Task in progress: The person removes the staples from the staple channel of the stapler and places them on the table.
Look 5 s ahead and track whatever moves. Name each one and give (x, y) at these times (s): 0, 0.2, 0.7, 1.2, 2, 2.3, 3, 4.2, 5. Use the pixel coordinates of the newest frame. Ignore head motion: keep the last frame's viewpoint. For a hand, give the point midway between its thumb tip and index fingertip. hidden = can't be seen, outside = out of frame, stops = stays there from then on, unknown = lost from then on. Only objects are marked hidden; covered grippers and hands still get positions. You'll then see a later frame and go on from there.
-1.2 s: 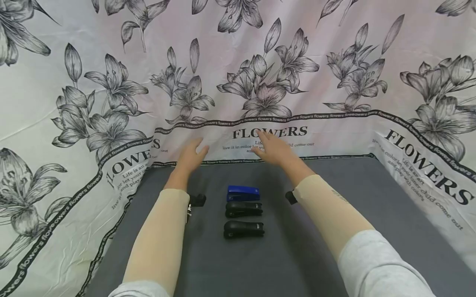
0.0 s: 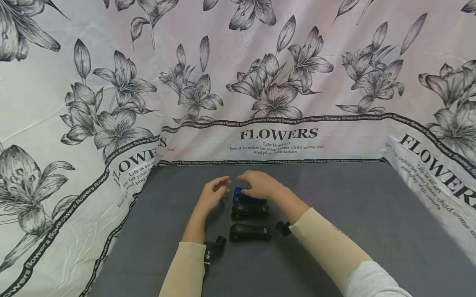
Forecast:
blue stapler: (247, 197) (244, 197) (243, 197) (246, 197) (253, 197) (255, 197) stops
left hand: (232, 181) (232, 188) (241, 198) stops
right hand: (242, 185) (241, 190) (241, 192) (243, 189) (260, 178) (268, 177) (287, 180) (292, 184) (260, 190)

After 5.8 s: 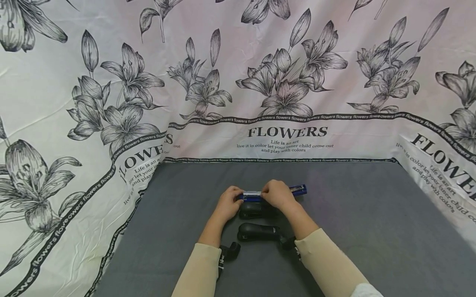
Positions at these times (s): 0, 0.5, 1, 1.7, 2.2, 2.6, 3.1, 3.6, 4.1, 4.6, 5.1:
short silver staple strip: hidden (256, 192) (261, 188) (283, 182) (303, 179) (314, 180) (321, 188) (320, 197) stops
right hand: (264, 194) (262, 190) (268, 186) (290, 179) (310, 177) (320, 178) (327, 188) (327, 195) (328, 195) (317, 181) (294, 175)

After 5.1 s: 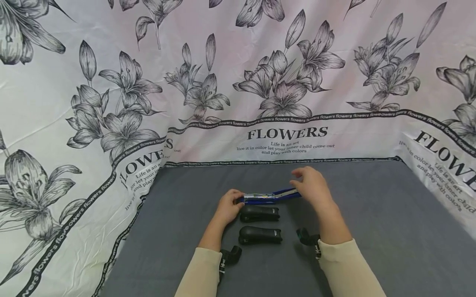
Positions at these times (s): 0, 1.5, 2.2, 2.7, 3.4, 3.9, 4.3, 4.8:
silver staple strip: hidden (249, 196) (247, 195) (253, 192) (276, 180) (293, 176) (306, 176) (330, 179)
right hand: (295, 177) (257, 198) (253, 192) (260, 189) (285, 177) (302, 174) (315, 174) (337, 178)

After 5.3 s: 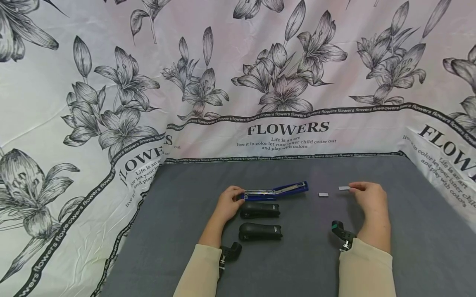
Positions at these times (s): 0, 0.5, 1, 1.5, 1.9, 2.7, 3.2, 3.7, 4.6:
left hand: (249, 194) (249, 194) (246, 193) (242, 206) (250, 211) stops
right hand: (353, 187) (351, 192) (350, 188) (330, 173) (300, 174) (248, 206) (248, 207) (252, 202) (279, 194)

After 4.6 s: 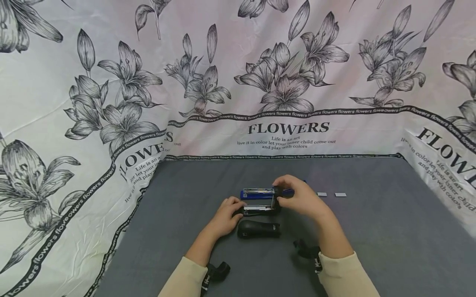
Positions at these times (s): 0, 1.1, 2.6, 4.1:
right hand: (279, 192) (310, 200) (270, 208) (265, 202)

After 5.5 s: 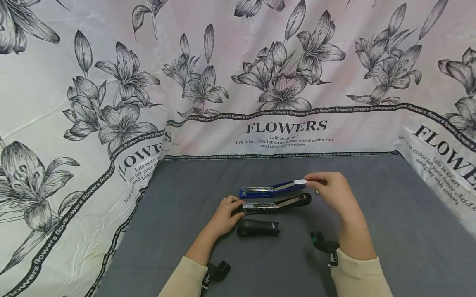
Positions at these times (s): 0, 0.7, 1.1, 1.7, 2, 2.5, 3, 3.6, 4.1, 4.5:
silver staple strip: (300, 181) (323, 192) (325, 205) (322, 209) stops
right hand: (308, 179) (331, 191) (331, 204) (329, 207) (328, 197) (300, 181) (266, 195) (257, 209) (256, 206) (254, 204)

